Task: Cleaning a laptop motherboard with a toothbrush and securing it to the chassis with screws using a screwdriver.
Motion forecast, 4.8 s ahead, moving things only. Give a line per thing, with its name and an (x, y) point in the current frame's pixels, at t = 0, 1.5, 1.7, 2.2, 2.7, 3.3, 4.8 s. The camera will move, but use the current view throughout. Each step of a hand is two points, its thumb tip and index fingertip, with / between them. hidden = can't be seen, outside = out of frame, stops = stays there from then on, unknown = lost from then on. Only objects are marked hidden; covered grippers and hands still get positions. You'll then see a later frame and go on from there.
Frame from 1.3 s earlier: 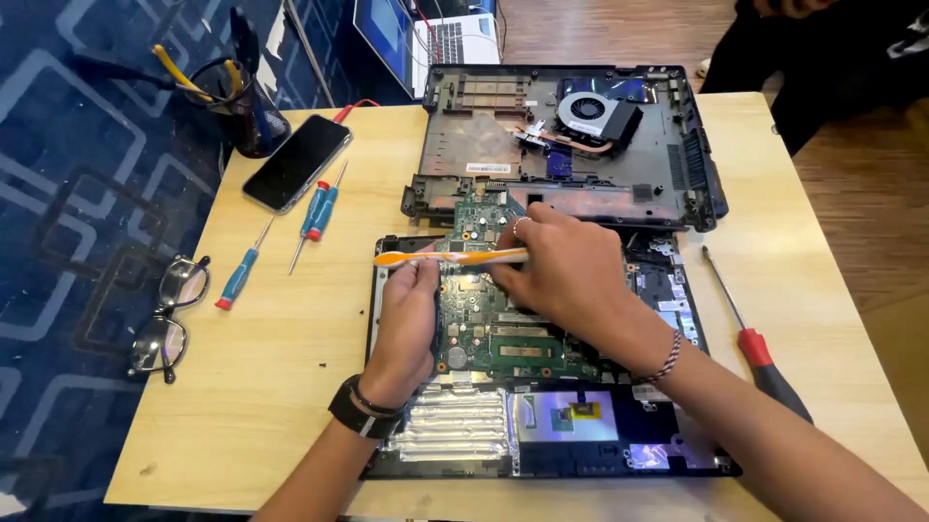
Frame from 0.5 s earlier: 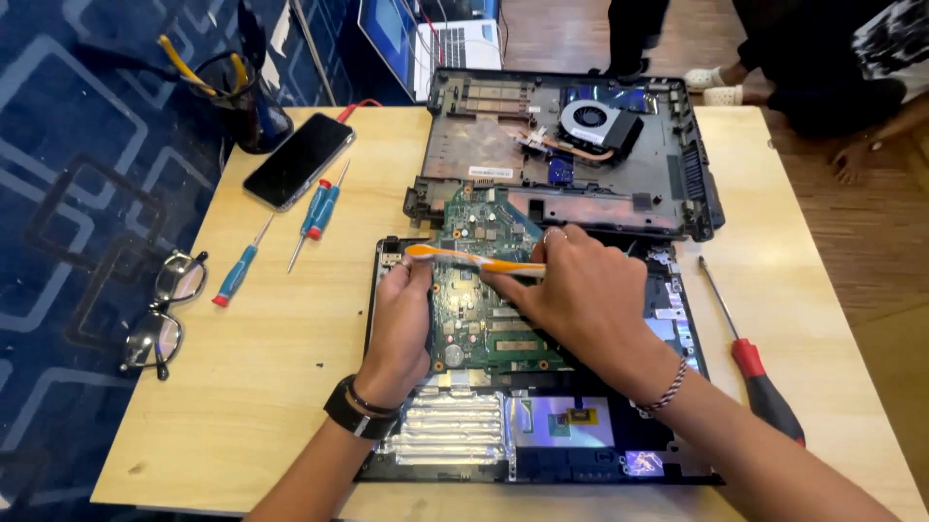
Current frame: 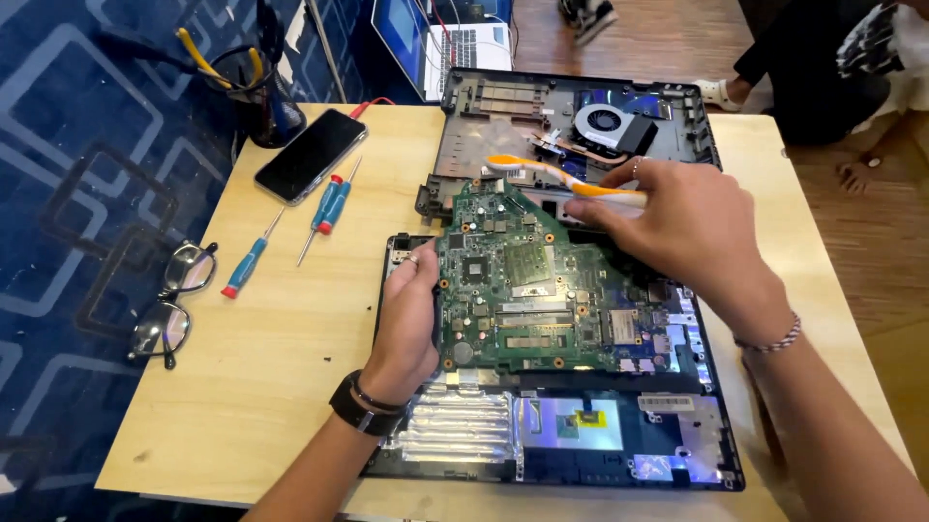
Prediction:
orange and white toothbrush: (578, 186) (515, 219) (515, 226) (524, 203) (573, 184) (572, 181) (656, 188)
left hand: (417, 257)/(437, 244) (507, 274)/(436, 240) (517, 286)/(433, 235) (507, 289)/(421, 239) (512, 290)/(428, 241) (520, 302)/(435, 247) (516, 297)/(436, 249)
right hand: (578, 213)/(610, 195) (533, 258)/(547, 236) (538, 257)/(545, 238) (548, 242)/(555, 228) (594, 187)/(598, 184) (597, 187)/(594, 181) (674, 194)/(668, 192)

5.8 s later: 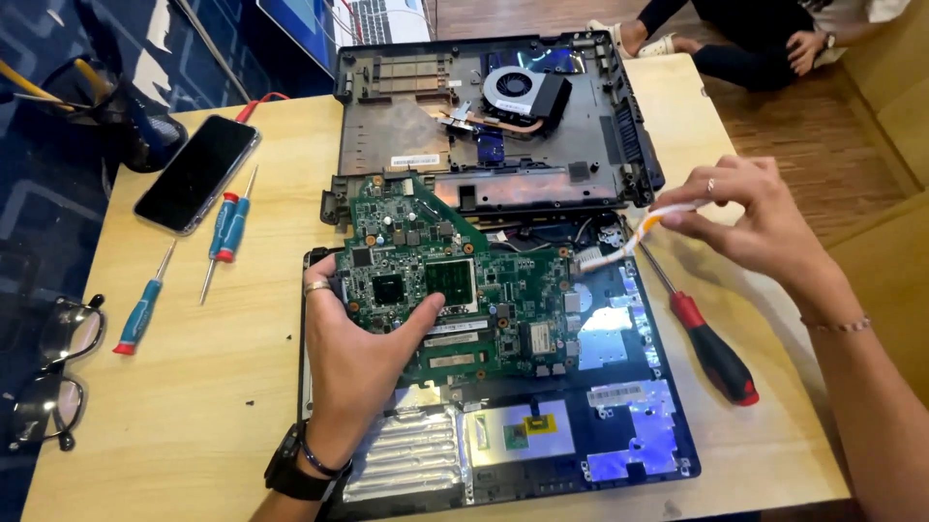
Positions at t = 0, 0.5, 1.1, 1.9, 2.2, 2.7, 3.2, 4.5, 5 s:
orange and white toothbrush: (644, 228) (611, 274) (595, 256) (565, 232) (543, 262) (535, 287) (603, 269) (558, 354) (557, 340)
right hand: (661, 223)/(653, 214) (631, 264)/(618, 257) (621, 241)/(619, 234) (586, 217)/(581, 200) (562, 244)/(552, 237) (552, 274)/(544, 268) (633, 245)/(633, 228) (582, 353)/(603, 342) (589, 327)/(594, 326)

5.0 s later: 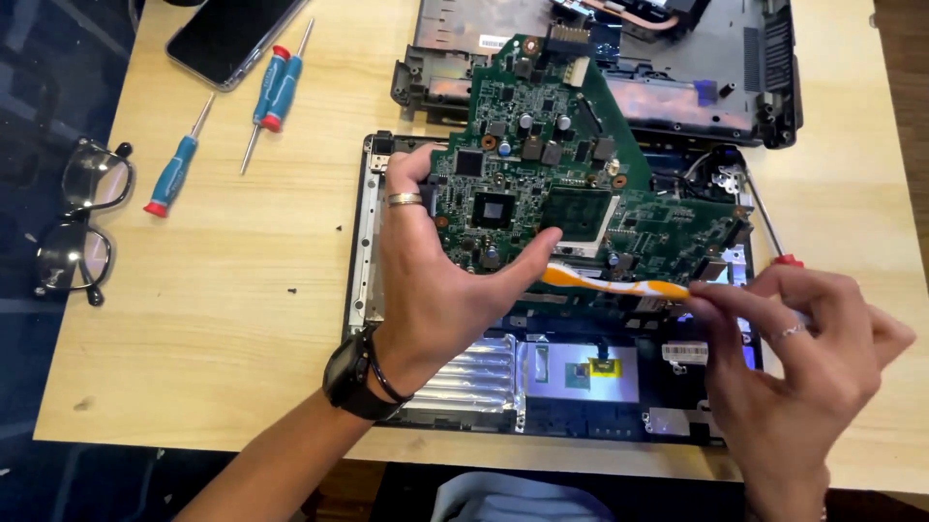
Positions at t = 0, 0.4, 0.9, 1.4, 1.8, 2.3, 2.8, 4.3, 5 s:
orange and white toothbrush: (653, 289) (623, 290) (673, 283) (688, 299) (676, 319) (703, 308) (702, 317) hidden (609, 273)
right hand: (696, 281)/(708, 281) (654, 290)/(662, 287) (712, 297)/(725, 281) (726, 310)/(736, 299) (709, 339)/(730, 320) (743, 322)/(761, 308) (745, 325)/(762, 316) unknown

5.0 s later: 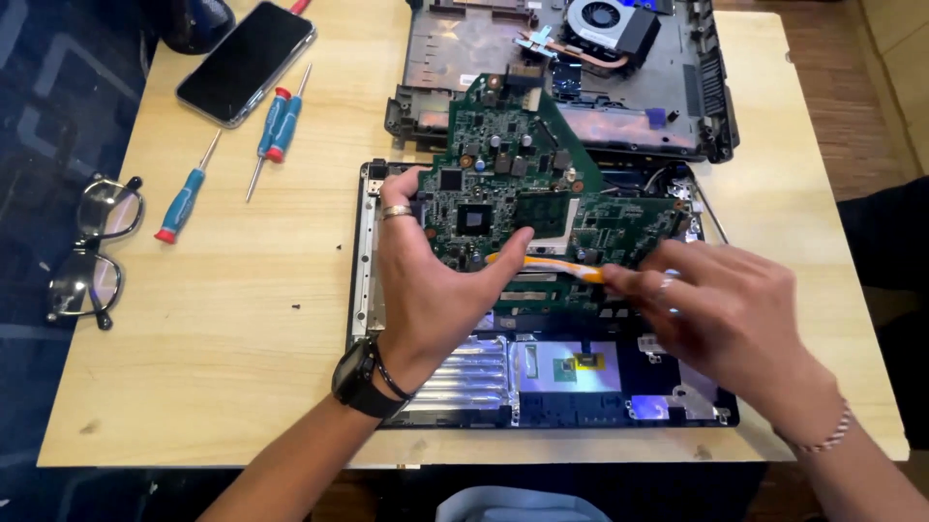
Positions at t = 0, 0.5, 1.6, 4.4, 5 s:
orange and white toothbrush: (578, 270) (593, 277) (608, 269) hidden (605, 319)
right hand: (636, 280)/(614, 274) (650, 282)/(625, 278) (676, 275)/(633, 268) (851, 427)/(837, 430) (641, 372)/(631, 308)

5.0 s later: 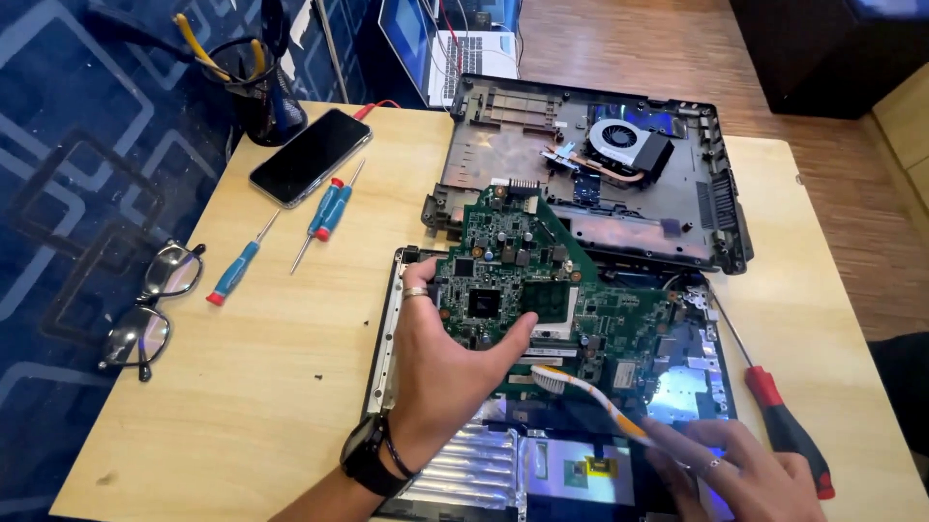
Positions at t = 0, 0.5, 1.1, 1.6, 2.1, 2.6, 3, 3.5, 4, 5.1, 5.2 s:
orange and white toothbrush: (617, 416) (612, 398) (638, 398) (603, 399) (603, 396) (633, 396) (658, 402) (650, 391) (624, 376) (626, 371) (658, 364)
right hand: (655, 479)/(642, 407) (653, 488)/(628, 400) (676, 449)/(657, 386) (634, 416)/(637, 379) (623, 404)/(653, 392) (648, 403)/(684, 405) (664, 411)/(700, 409) (669, 391)/(707, 397) (644, 378)/(688, 389) (659, 379)/(669, 367) (691, 370)/(703, 357)

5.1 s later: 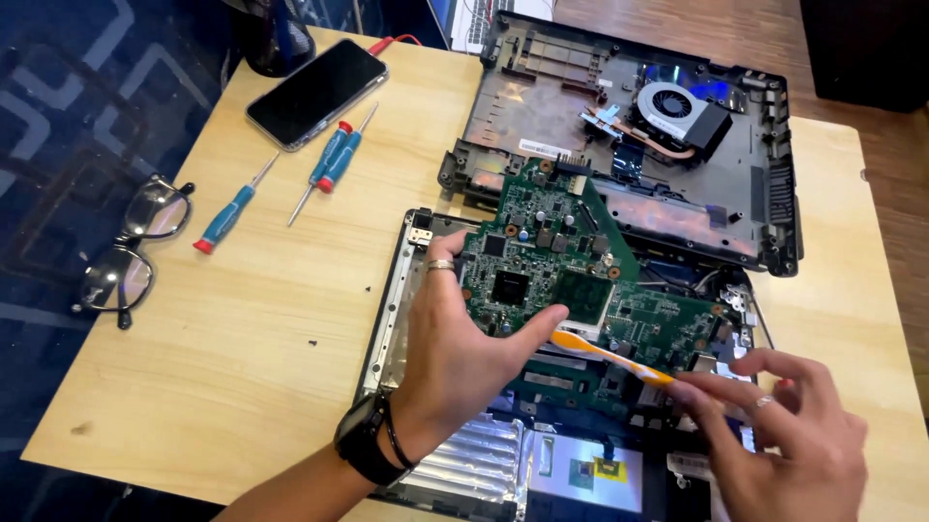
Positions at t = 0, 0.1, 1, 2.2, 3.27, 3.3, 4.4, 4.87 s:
orange and white toothbrush: (646, 373) (683, 368) (595, 218) (544, 207) (545, 207) (553, 197) (610, 195) (498, 280)
green laptop motherboard: (585, 307) (582, 306) (584, 313) (591, 330) (595, 333) (596, 332) (589, 329) (578, 332)
left hand: (559, 310)/(469, 233) (558, 310)/(467, 229) (505, 326)/(501, 216) (496, 331)/(506, 232) (499, 337)/(511, 232) (500, 336)/(510, 232) (502, 262)/(505, 240) (480, 256)/(499, 237)
right hand: (682, 385)/(695, 374) (719, 380)/(735, 368) (615, 227)/(619, 209) (563, 184)/(559, 178) (562, 198)/(552, 184) (565, 198)/(556, 184) (623, 186)/(617, 162) (510, 261)/(503, 257)

